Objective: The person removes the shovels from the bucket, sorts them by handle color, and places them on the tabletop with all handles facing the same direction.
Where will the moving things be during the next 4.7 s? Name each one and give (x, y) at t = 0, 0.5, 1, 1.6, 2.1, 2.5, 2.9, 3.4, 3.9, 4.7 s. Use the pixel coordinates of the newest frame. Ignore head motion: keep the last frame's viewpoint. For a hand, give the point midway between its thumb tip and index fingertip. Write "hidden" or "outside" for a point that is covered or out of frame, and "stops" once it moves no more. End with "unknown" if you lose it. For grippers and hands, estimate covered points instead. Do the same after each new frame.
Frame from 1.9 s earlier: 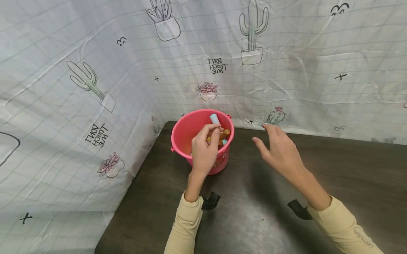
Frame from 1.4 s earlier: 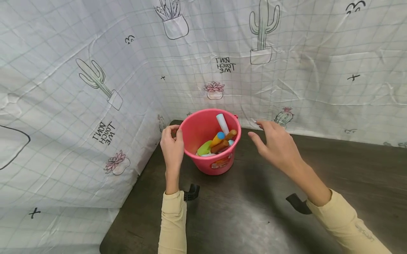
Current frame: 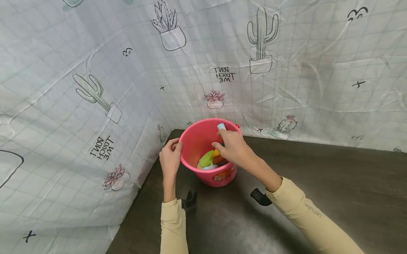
green shovel with yellow handle and blue end cap: (212, 155) (212, 155) (210, 158) (210, 157) (212, 158) (212, 158) (214, 153) (216, 147) (225, 140) (249, 136)
right hand: (221, 142) (219, 149) (217, 155) (219, 155) (220, 152) (223, 148) (229, 142) (239, 136) (253, 134) (281, 133)

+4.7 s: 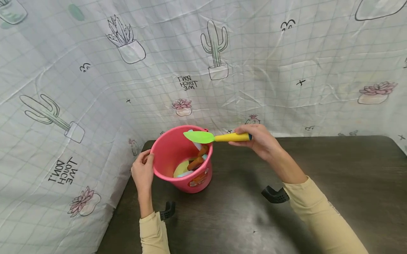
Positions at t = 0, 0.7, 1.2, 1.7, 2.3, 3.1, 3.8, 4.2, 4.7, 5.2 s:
green shovel with yellow handle and blue end cap: (216, 138) (239, 128) (246, 130) (252, 133) (256, 138) (254, 146) (253, 150) (253, 153) stops
right hand: (242, 132) (250, 133) (253, 136) (259, 139) (263, 144) (261, 153) (261, 158) (261, 160) stops

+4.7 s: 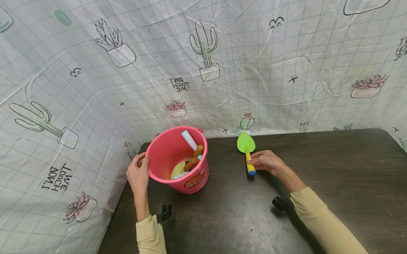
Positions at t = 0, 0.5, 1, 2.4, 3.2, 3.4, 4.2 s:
right hand: (255, 160) (256, 161) (255, 162) (218, 139) (186, 146) (185, 148) (186, 151)

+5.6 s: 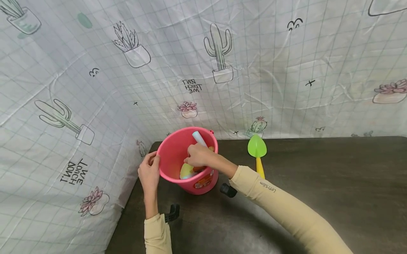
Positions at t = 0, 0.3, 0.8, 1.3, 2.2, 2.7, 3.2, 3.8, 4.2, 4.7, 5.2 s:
pale green shovel with wooden handle: (193, 169) (193, 169) (193, 169) (188, 170) (188, 169) (187, 167) (186, 163) (186, 158) (185, 155) (186, 149) (187, 148)
right hand: (196, 163) (194, 163) (194, 165) (197, 164) (195, 164) (195, 162) (194, 159) (193, 154) (195, 149) (197, 145) (198, 144)

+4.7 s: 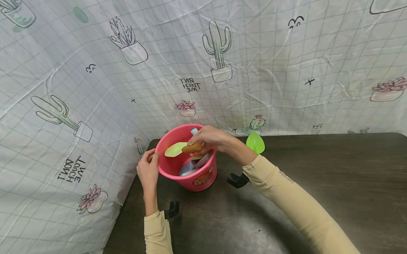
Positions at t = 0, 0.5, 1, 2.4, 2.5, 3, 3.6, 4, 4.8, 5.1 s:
pale green shovel with wooden handle: (184, 149) (185, 147) (190, 142) (204, 130) (207, 130) (221, 128) (233, 129) (246, 129) (264, 127) (271, 126)
right hand: (195, 145) (197, 144) (200, 143) (216, 134) (218, 133) (232, 133) (245, 136) (257, 135) (275, 133) (280, 133)

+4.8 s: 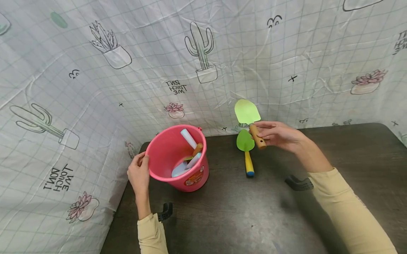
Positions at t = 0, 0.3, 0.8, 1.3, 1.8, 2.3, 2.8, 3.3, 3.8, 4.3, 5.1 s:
pale green shovel with wooden handle: (251, 125) (259, 124) (268, 128) (271, 132) (273, 136) (274, 141) (274, 145) (273, 147) (273, 148) (273, 149) (272, 151)
right hand: (262, 130) (267, 130) (276, 133) (280, 138) (280, 143) (283, 147) (282, 150) (283, 151) (283, 151) (283, 152) (283, 156)

